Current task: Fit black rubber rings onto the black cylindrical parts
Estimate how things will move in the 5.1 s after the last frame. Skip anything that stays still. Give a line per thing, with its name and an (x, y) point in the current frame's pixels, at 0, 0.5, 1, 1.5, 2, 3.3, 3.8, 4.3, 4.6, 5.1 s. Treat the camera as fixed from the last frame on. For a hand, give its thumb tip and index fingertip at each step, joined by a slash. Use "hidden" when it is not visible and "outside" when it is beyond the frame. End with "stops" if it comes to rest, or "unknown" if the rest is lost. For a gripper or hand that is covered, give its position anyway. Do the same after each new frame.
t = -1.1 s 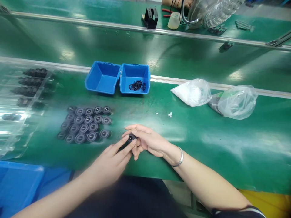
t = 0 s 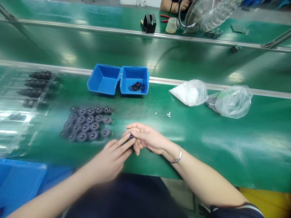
bunch of black cylindrical parts: (87, 124) (87, 124) (87, 124) (87, 124) (87, 124) (96, 126) (119, 125) (118, 125) (117, 123) (116, 122)
left hand: (123, 158)/(133, 149) (125, 159)/(133, 149) (121, 156)/(130, 148) (125, 157)/(132, 148) (124, 160)/(131, 149) (94, 140)/(92, 111) (110, 141)/(110, 112) (109, 136)/(103, 109) (109, 135)/(104, 110) (110, 134)/(103, 108)
right hand: (132, 131)/(129, 128) (131, 130)/(128, 128) (132, 131)/(129, 128) (131, 129)/(128, 127) (130, 131)/(128, 129) (101, 140)/(94, 112) (132, 142)/(136, 113) (137, 140)/(131, 121) (139, 127)/(135, 112) (138, 124)/(134, 111)

